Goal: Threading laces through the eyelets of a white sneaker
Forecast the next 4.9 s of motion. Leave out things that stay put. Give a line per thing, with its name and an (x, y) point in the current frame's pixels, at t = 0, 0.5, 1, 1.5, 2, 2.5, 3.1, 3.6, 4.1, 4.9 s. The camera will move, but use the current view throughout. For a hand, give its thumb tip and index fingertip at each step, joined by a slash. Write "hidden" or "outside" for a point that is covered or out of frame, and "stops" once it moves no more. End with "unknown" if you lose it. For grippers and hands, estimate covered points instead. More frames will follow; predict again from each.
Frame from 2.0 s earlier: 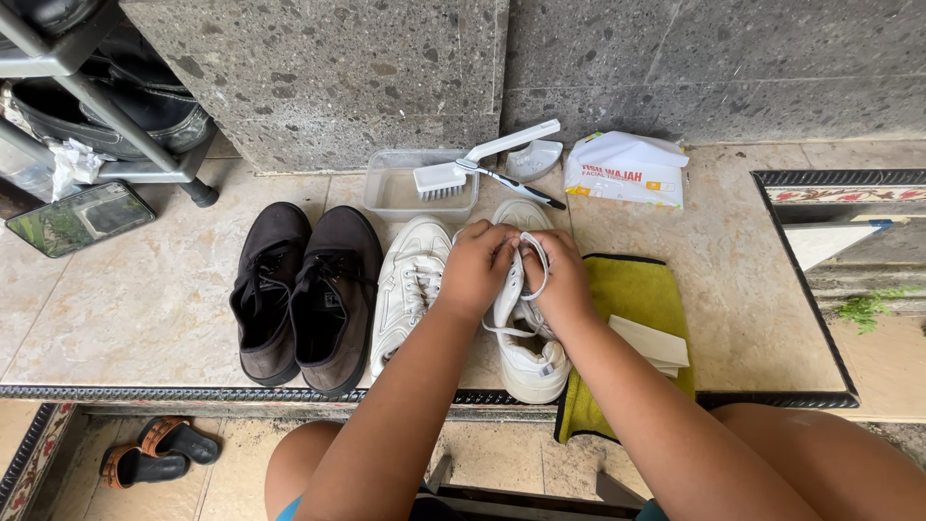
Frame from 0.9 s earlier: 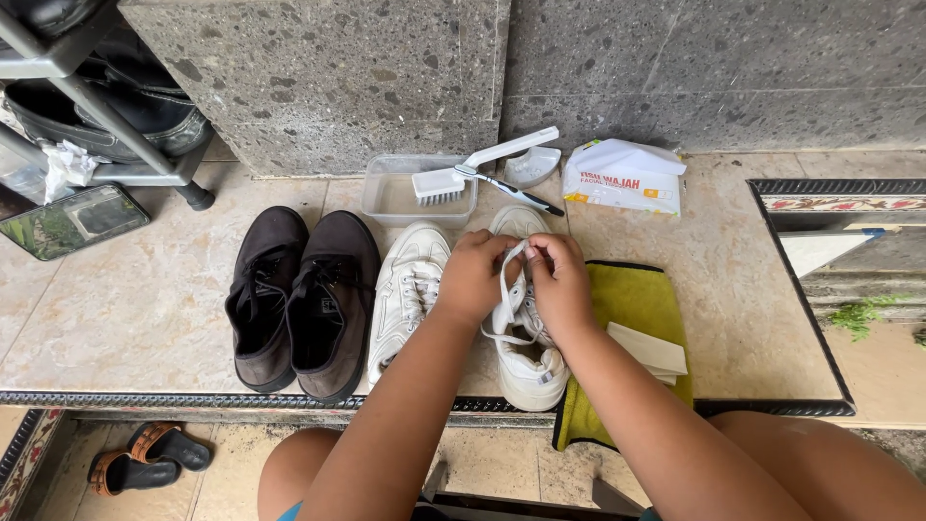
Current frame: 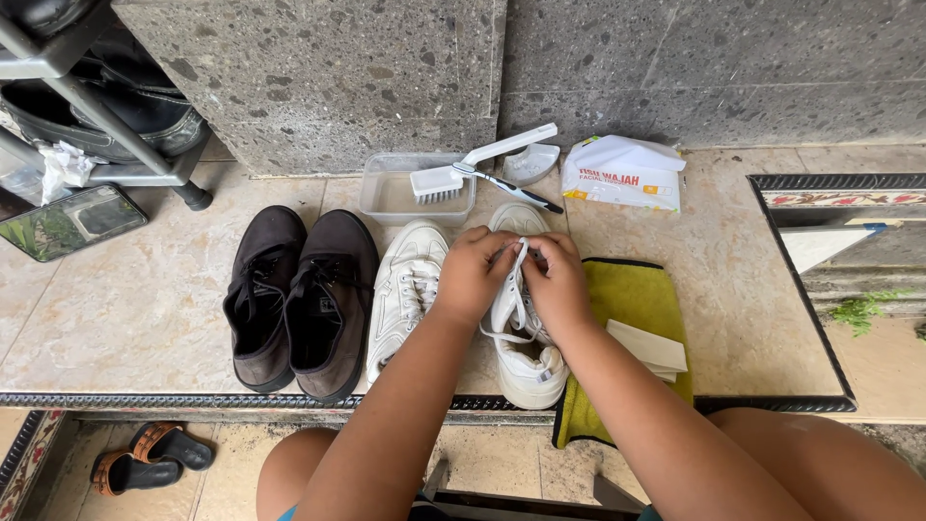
white shoelace: (515, 275) (513, 279) (515, 278) (528, 273) (537, 275) (553, 278) stops
left hand: (515, 246)/(520, 240) (511, 247)/(511, 234) (512, 249)/(518, 241) (517, 250)/(518, 242) (520, 251)/(523, 243) (496, 241)/(505, 226) (474, 246)/(481, 220) (449, 238)/(457, 217) (467, 234)/(477, 235) (519, 262)/(521, 255)

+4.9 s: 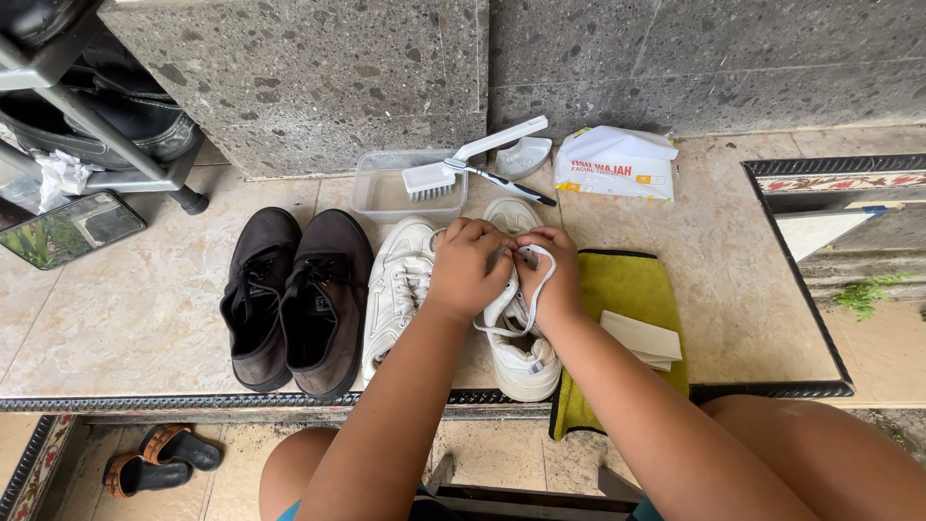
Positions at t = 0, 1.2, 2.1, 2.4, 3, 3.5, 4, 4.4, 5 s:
left hand: (509, 256)/(511, 249) (506, 250)/(506, 246) (504, 252)/(507, 246) (503, 251)/(507, 247) (503, 251)/(508, 247) (501, 251)/(507, 245) (423, 229)/(431, 215) (419, 231)/(409, 213) (434, 209)/(441, 208)
right hand: (514, 253)/(517, 242) (530, 243)/(533, 243) (516, 250)/(515, 243) (519, 246)/(518, 240) (515, 250)/(517, 248) (511, 249)/(513, 247) (518, 247)/(520, 244) stops

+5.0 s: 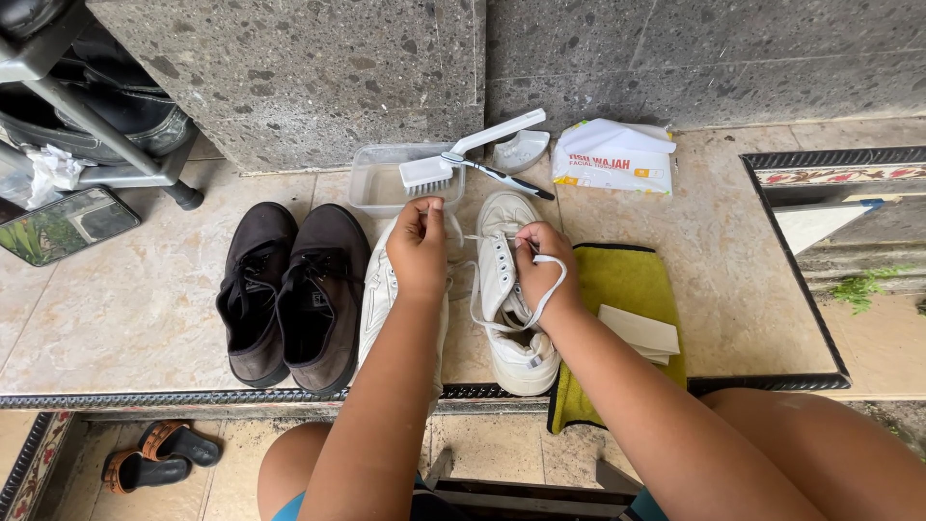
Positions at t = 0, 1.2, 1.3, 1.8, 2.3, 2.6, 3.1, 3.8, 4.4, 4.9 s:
left hand: (433, 206)/(440, 204) (446, 213)/(412, 167) (457, 216)/(425, 170) (426, 219)/(431, 209) (477, 244)/(425, 181) (482, 229)/(478, 235) (473, 229)/(467, 206) (483, 243)/(475, 245) (462, 239)/(461, 226) (478, 232)/(473, 220)

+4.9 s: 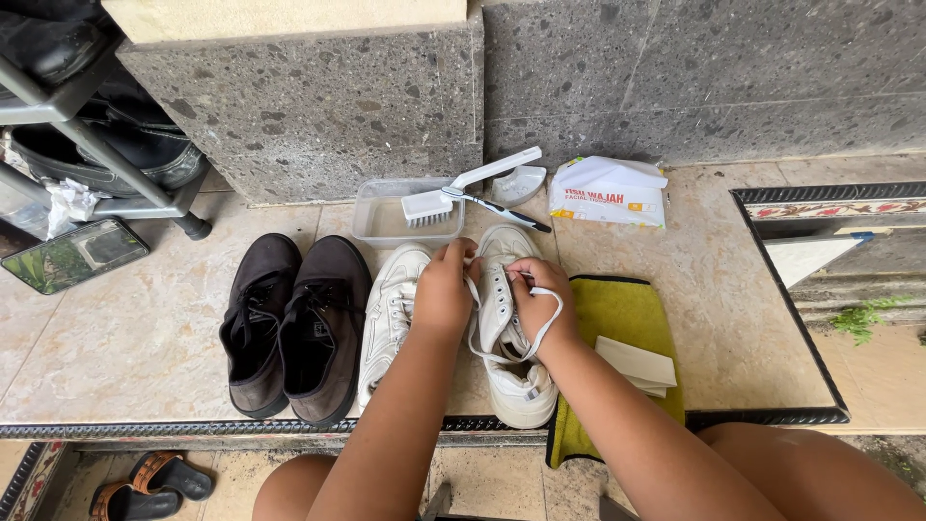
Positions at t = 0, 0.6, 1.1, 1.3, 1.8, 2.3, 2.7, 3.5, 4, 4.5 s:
left hand: (475, 261)/(470, 249) (454, 263)/(465, 250) (484, 277)/(483, 271) (485, 276)/(480, 272) (507, 285)/(509, 277) (492, 264)/(495, 278) (493, 263)/(496, 276) (491, 264)/(495, 276) (491, 262)/(493, 276) (492, 263)/(490, 282)

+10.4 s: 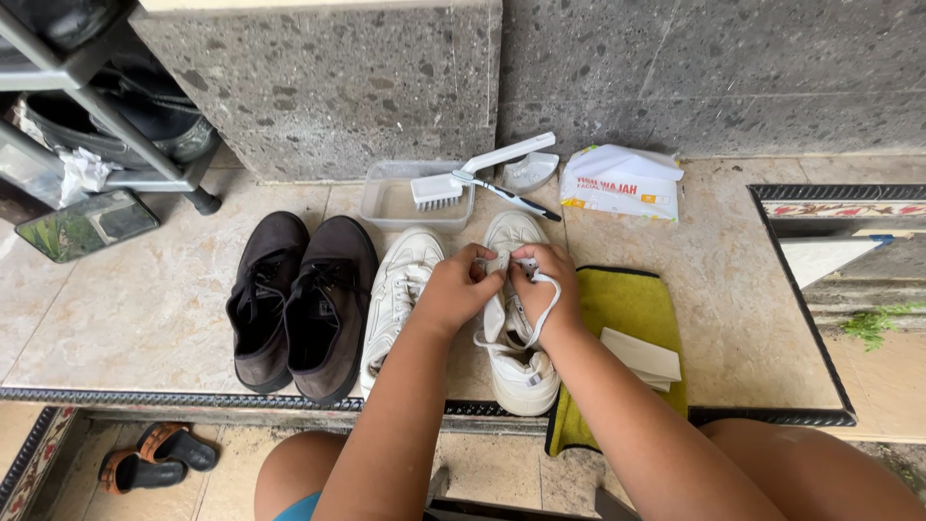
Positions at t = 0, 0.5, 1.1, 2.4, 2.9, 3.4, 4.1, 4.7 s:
left hand: (501, 276)/(492, 263) (503, 278)/(495, 264) (503, 278)/(495, 265) (459, 231)/(470, 252) (500, 254)/(503, 261) (472, 242)/(470, 253) (516, 273)/(495, 250) (510, 270)/(512, 264)

